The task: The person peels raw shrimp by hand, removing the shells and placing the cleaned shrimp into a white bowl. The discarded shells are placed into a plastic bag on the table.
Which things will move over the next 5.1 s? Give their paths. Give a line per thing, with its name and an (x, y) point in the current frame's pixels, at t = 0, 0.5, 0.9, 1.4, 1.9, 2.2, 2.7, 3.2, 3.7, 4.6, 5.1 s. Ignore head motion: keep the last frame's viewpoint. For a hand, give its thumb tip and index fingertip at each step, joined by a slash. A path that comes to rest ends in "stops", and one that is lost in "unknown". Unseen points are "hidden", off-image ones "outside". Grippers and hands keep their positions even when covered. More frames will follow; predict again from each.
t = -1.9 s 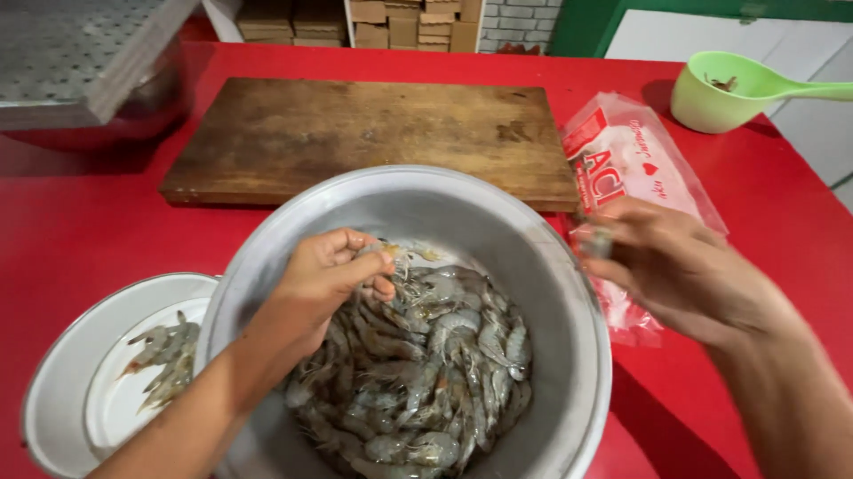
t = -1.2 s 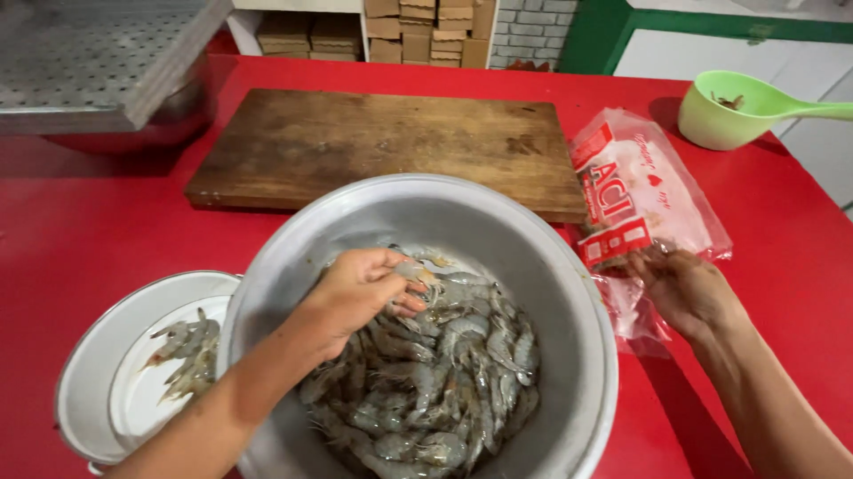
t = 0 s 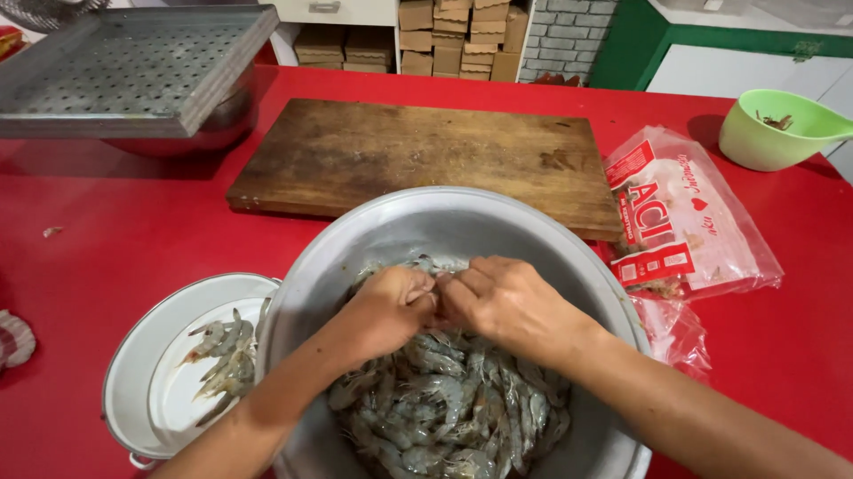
grey raw shrimp: (437, 279) (443, 283) (462, 293) (461, 284) (448, 271) (454, 268) (449, 266) (450, 264) (468, 283) (456, 288) (489, 283)
left hand: (446, 303)/(448, 313) (432, 293)/(433, 314) (449, 283)/(457, 297) (448, 275)/(451, 287) (439, 265)/(444, 273) (451, 276)/(453, 276) (465, 286)/(461, 276) (463, 285)/(459, 275) (478, 311)/(479, 308) (455, 270)/(449, 286) (456, 268)/(470, 277)
right hand: (442, 299)/(461, 301) (455, 303)/(468, 304) (458, 283)/(467, 285) (466, 267)/(466, 278) (457, 281)/(462, 268) (460, 274)/(465, 270) (468, 277)/(463, 269) (472, 275)/(461, 269) (463, 275)/(457, 273) (469, 271)/(465, 264) (475, 255)/(469, 253)

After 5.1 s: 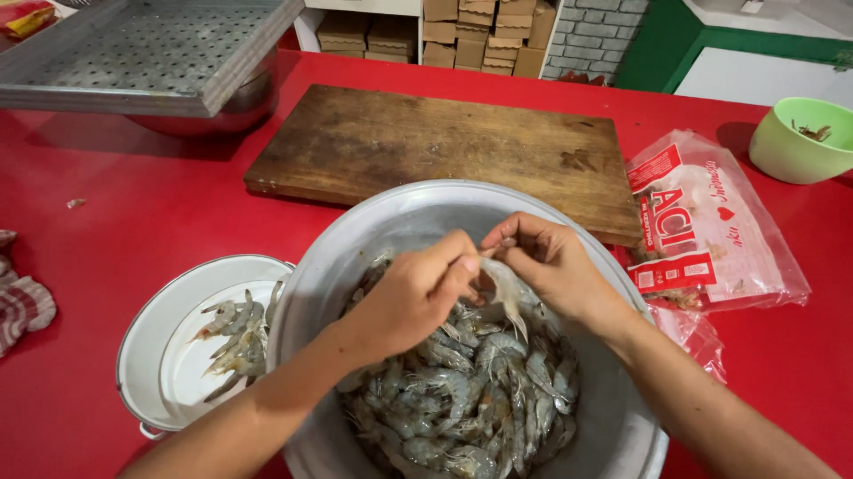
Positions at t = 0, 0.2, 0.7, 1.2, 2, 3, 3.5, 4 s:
grey raw shrimp: (503, 281) (469, 268) (466, 272) (475, 270) (461, 274) (462, 248) (469, 253) (461, 247)
left hand: (471, 263)/(484, 273) (446, 244)/(453, 267) (470, 288)/(462, 269) (467, 296)/(467, 270) (468, 284)/(467, 269) (460, 246)/(462, 253) (476, 269)/(468, 267) (460, 244)/(465, 248)
right hand: (490, 251)/(483, 249) (492, 261)/(482, 269) (473, 278)/(475, 266) (473, 276)/(476, 264) (478, 269)/(478, 260) (476, 263)/(476, 252) (476, 263)/(478, 252) (490, 260)/(483, 250)

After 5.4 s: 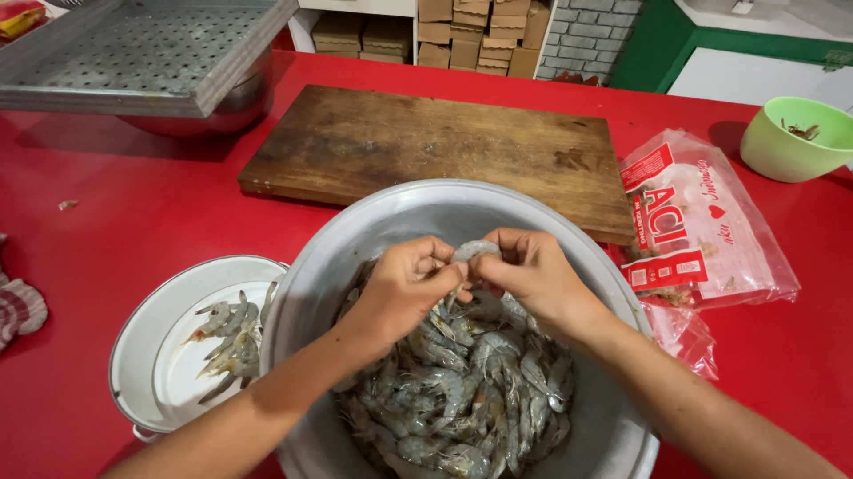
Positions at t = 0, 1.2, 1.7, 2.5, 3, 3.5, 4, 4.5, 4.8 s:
grey raw shrimp: (475, 250) (473, 264) (471, 255) (451, 275) (465, 267) (454, 252) (463, 257) (452, 251) (458, 255)
left hand: (471, 268)/(470, 268) (458, 266)/(466, 264) (460, 271)/(462, 269) (456, 246)/(460, 245) (470, 254)/(471, 247) (471, 284)/(470, 265) (465, 279)/(462, 287) (465, 272)/(462, 280) (464, 278)/(468, 288)

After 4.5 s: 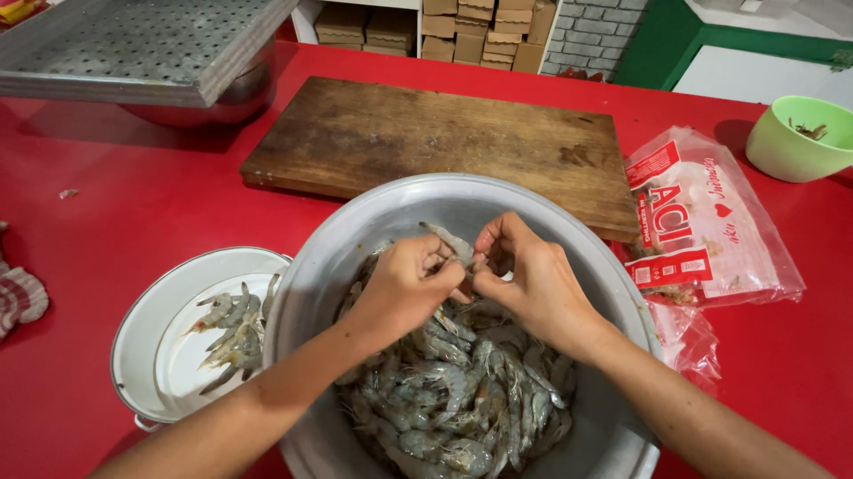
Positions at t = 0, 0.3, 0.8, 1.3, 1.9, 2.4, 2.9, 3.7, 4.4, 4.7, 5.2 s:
grey raw shrimp: (457, 246) (463, 250) (470, 258) (466, 263) (468, 245) (472, 248) (459, 246) (450, 251) (409, 239) (175, 216) hidden
translucent shrimp shell scrap: hidden hidden hidden hidden hidden hidden (503, 244) (479, 266) (461, 264) (456, 277) (513, 268)
left hand: (470, 268)/(466, 276) (469, 274)/(472, 284) (476, 274)/(475, 284) (463, 264)/(470, 277) (462, 261)/(463, 274) (469, 259)/(457, 283) (459, 253)/(471, 273) (447, 246)/(461, 261) (425, 234)/(390, 273) (213, 212)/(221, 246) (204, 343)/(205, 338)
right hand: (479, 270)/(482, 253) (481, 270)/(484, 253) (480, 267)/(478, 264) (485, 266)/(479, 264) (467, 262)/(463, 253) (474, 259)/(480, 263) (499, 242)/(496, 245) (474, 265)/(466, 260) (464, 271)/(458, 259) (472, 285)/(463, 280) (523, 269)/(517, 258)

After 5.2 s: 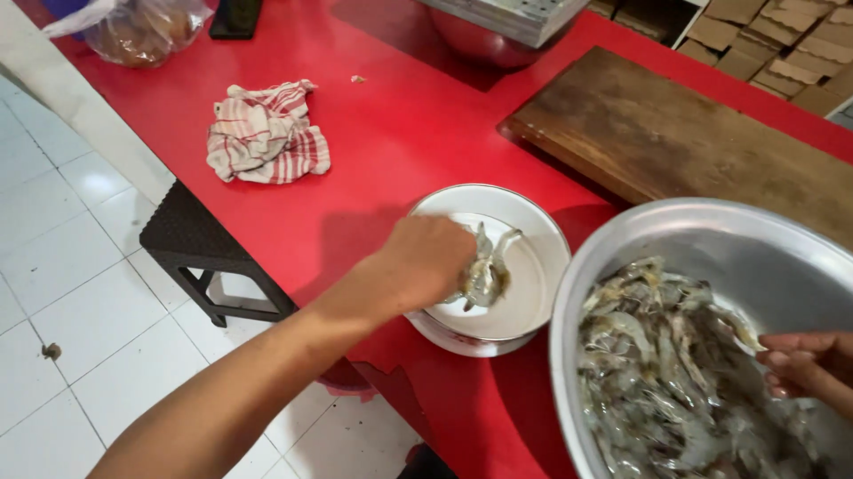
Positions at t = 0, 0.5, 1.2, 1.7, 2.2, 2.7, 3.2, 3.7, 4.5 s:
translucent shrimp shell scrap: (757, 349) (764, 359) (746, 350) (774, 377) (772, 371) hidden hidden hidden hidden
left hand: (452, 268)/(449, 263) (496, 250)/(497, 268) (474, 297)/(497, 293) (496, 286)/(479, 265) (578, 265)/(565, 252) (659, 308)/(643, 291) (670, 358)/(666, 342) (691, 360)/(678, 339) (684, 355)/(678, 341)
right hand: (777, 358)/(767, 340) (783, 362)/(773, 353) (769, 366)/(754, 346) (790, 381)/(768, 381) (784, 383)/(751, 370) outside outside outside outside

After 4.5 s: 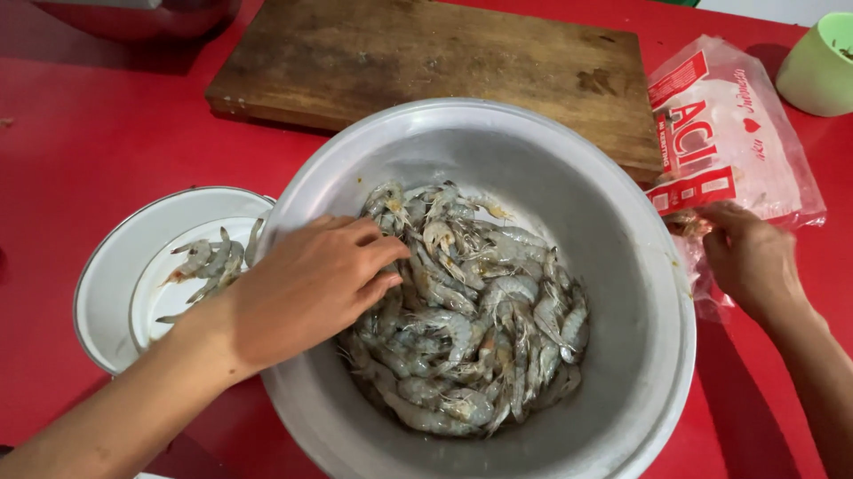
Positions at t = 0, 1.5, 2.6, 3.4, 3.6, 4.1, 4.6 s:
curled grey raw shrimp: hidden hidden (428, 196) (400, 188) (399, 184) (201, 181) hidden
left hand: (400, 280)/(401, 265) (353, 210)/(376, 193) (412, 206)/(406, 212) (396, 188)/(404, 190) (402, 187)/(405, 182) (245, 182)/(256, 194) (218, 279)/(226, 273)
right hand: (711, 233)/(700, 212) (375, 197)/(386, 203) (449, 229)/(442, 233) (461, 197)/(431, 187) (469, 219)/(433, 209) (510, 272)/(463, 267) (505, 281)/(470, 271)

